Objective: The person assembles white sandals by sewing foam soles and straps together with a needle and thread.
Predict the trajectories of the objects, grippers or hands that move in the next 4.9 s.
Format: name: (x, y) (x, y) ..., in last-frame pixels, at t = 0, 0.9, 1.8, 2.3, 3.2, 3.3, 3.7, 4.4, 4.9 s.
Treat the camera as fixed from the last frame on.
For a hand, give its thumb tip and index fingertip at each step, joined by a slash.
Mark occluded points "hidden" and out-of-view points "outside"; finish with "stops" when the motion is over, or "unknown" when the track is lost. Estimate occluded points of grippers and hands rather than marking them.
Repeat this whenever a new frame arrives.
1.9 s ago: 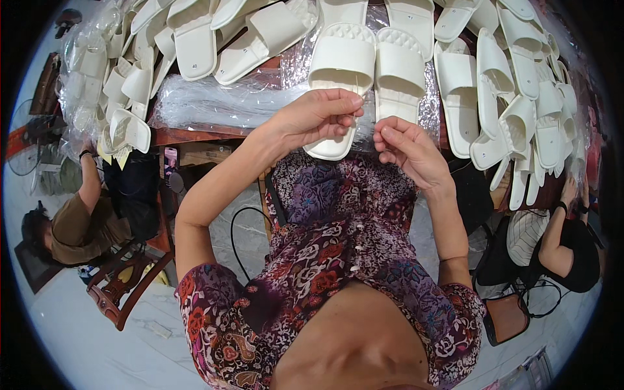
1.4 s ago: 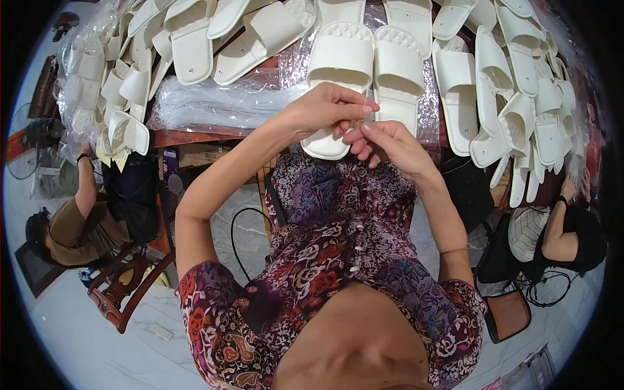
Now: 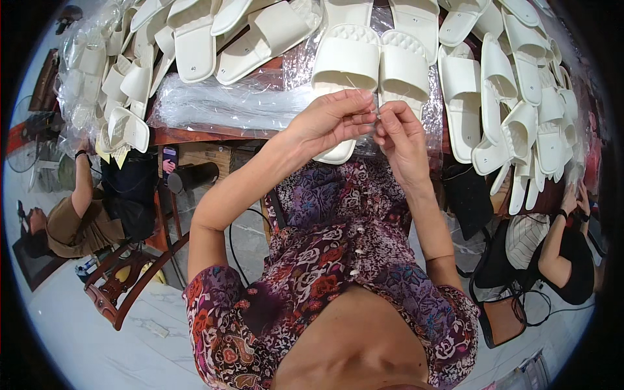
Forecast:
white slide sandal: (343, 83) (343, 83) (343, 83) (343, 83) (344, 91) (345, 92) (368, 94) (547, 125) (568, 124)
white slide sandal: (404, 84) (404, 84) (404, 84) (404, 84) (403, 82) (405, 81) (413, 78) (546, 93) (581, 125)
left hand: (363, 95)/(369, 99) (366, 94)/(371, 97) (368, 97)/(377, 105) (372, 99)/(378, 106) (322, 76)/(318, 45) (325, 75)/(323, 44) (340, 80)/(339, 48) (340, 99)/(347, 90) (339, 97)/(345, 91)
right hand: (386, 113)/(379, 111) (383, 109)/(379, 106) (389, 105)/(382, 102) (387, 105)/(384, 102) (383, 104)/(397, 92) (372, 96)/(391, 84) (384, 83)/(394, 91) (543, 111)/(543, 102) (581, 125)/(581, 131)

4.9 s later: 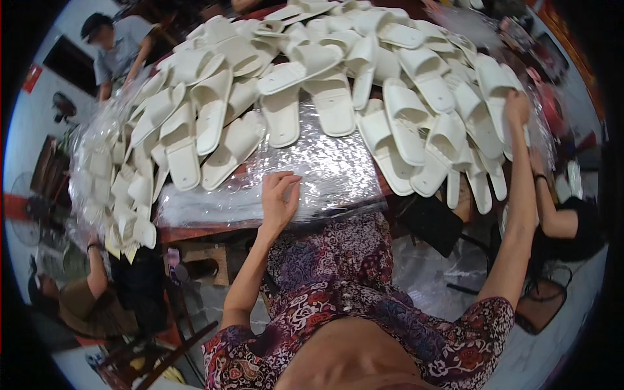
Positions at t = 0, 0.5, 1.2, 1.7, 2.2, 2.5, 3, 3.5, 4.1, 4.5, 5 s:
white slide sandal: (495, 99) (494, 95) (469, 86) (469, 86) (469, 86) (469, 86) (469, 86) (469, 86) hidden hidden hidden
white slide sandal: (300, 68) (300, 68) (300, 68) (305, 70) (300, 32) (324, 11) (384, 86) (379, 129) (339, 183) stops
white slide sandal: hidden hidden hidden hidden (302, 52) (289, 50) (312, 120) (309, 160) (288, 189) stops
left hand: (295, 184)/(298, 178) (297, 186)/(300, 180) (280, 144)/(276, 131) (284, 145)/(279, 127) (285, 147)/(282, 131) (283, 142)/(276, 123) (310, 152)/(267, 114) (297, 165)/(262, 133) (278, 190)/(262, 166) (282, 186)/(278, 168) (303, 150)/(301, 139)
right hand: (512, 89)/(516, 93) (506, 93)/(514, 97) (391, 89)/(392, 77) (310, 63)/(328, 44) (322, 28)/(330, 20) (339, 16)/(339, 8) (406, 73)/(378, 66) (389, 116)/(368, 99) (356, 173)/(333, 150) (352, 170)/(331, 147) (342, 166)/(334, 145)

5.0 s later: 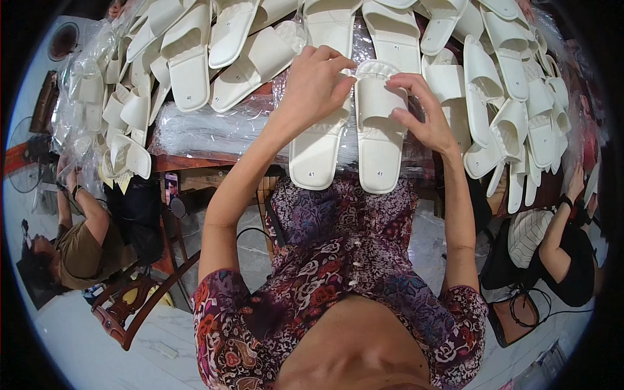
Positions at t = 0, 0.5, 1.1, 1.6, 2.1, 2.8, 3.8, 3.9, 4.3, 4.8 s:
left hand: (349, 80)/(350, 66) (356, 73)/(348, 68) (342, 56)/(338, 55) (323, 50)/(326, 52) (320, 52)/(323, 55) (367, 63)/(362, 62) (366, 63)/(362, 64) (365, 63)/(363, 65) (366, 65)/(363, 67) (370, 65)/(367, 65)
right hand: (394, 112)/(391, 85) (388, 74)/(387, 70) (388, 70)/(389, 68) (384, 71)/(383, 69) (376, 72)/(375, 66) (377, 67)/(378, 63) (379, 68)/(379, 62) (380, 68)/(380, 63) (381, 68)/(380, 65) (382, 71)/(385, 70)

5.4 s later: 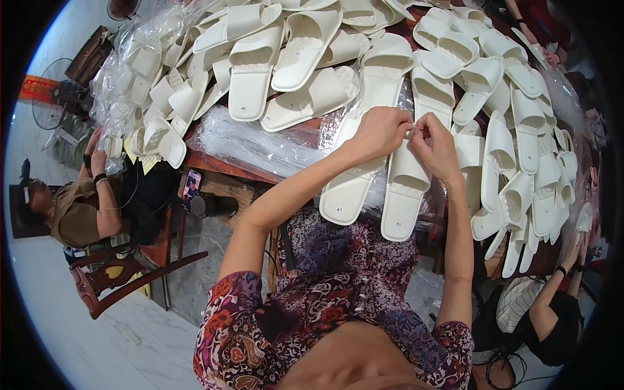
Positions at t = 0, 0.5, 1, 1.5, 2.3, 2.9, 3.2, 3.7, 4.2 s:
white slide sandal: (407, 185) (407, 185) (409, 172) (423, 163) (499, 121) (570, 176) (570, 166) (570, 172) (573, 182)
white slide sandal: (351, 175) (351, 175) (358, 166) (381, 166) (448, 154) (558, 170) (554, 172) (555, 165) (557, 170)
left hand: (409, 126)/(407, 126) (388, 119)/(394, 107) (354, 155)/(359, 118) (373, 155)/(373, 117) (394, 152)/(394, 117) (377, 161)/(383, 154) stops
right hand: (417, 133)/(420, 129) (421, 187)/(423, 179) (384, 193)/(403, 171) (400, 175)/(409, 166) (474, 162)/(478, 158) (568, 179)/(563, 175) (569, 168)/(569, 176) (563, 162)/(566, 174) (550, 163)/(561, 162)

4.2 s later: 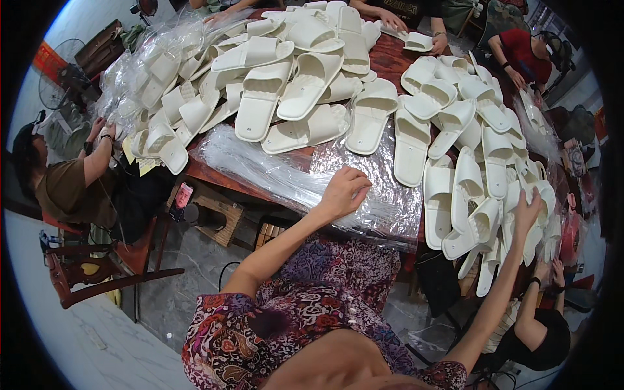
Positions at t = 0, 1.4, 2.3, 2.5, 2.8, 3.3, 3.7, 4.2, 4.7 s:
white slide sandal: (371, 116) (371, 115) (370, 142) (366, 157) (360, 167) (359, 175) (356, 181) stops
white slide sandal: (410, 145) (413, 137) (415, 153) (412, 167) (408, 177) (405, 184) stops
left hand: (365, 189)/(368, 185) (369, 157)/(372, 135) (377, 187)/(383, 177) (367, 212)/(376, 201) (357, 223)/(366, 212) (360, 160)/(366, 137) (352, 167)/(362, 144) stops
right hand: (522, 190)/(532, 187) (390, 169)/(412, 151) (397, 187)/(402, 177) (389, 214)/(395, 202) (388, 225)/(393, 213) (405, 165)/(406, 157) (405, 151)/(404, 147) (394, 145)/(394, 144) (395, 145)/(396, 142)

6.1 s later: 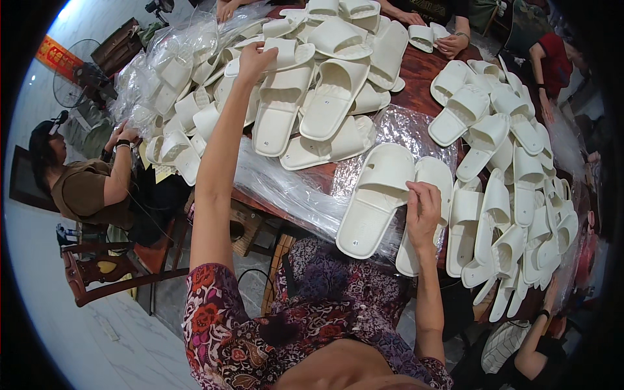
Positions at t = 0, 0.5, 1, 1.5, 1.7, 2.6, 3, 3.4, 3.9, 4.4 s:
white slide sandal: (273, 57) (265, 29) (335, 103) (408, 232) (397, 231) (391, 233) (414, 231) (427, 225) stops
white slide sandal: hidden (282, 43) (334, 138) (357, 181) (357, 181) (358, 176) (361, 185) (369, 204) (369, 204) (370, 199)
left hand: (278, 49)/(267, 45) (251, 25)/(250, 23) (296, 91)/(312, 82) (400, 252)/(398, 223) (402, 261)/(404, 230) (335, 185)/(339, 160) (346, 177)/(356, 160) (357, 207)/(366, 188) (363, 216)/(371, 198) (379, 239)/(392, 233)
right hand: (415, 193)/(412, 186) (415, 192)/(412, 184) (422, 202)/(421, 193) (446, 241)/(437, 229) (438, 241)/(436, 229) (398, 244)/(427, 217) (432, 240)/(438, 209) (446, 232)/(452, 201) (437, 245)/(443, 237) (394, 246)/(404, 242)

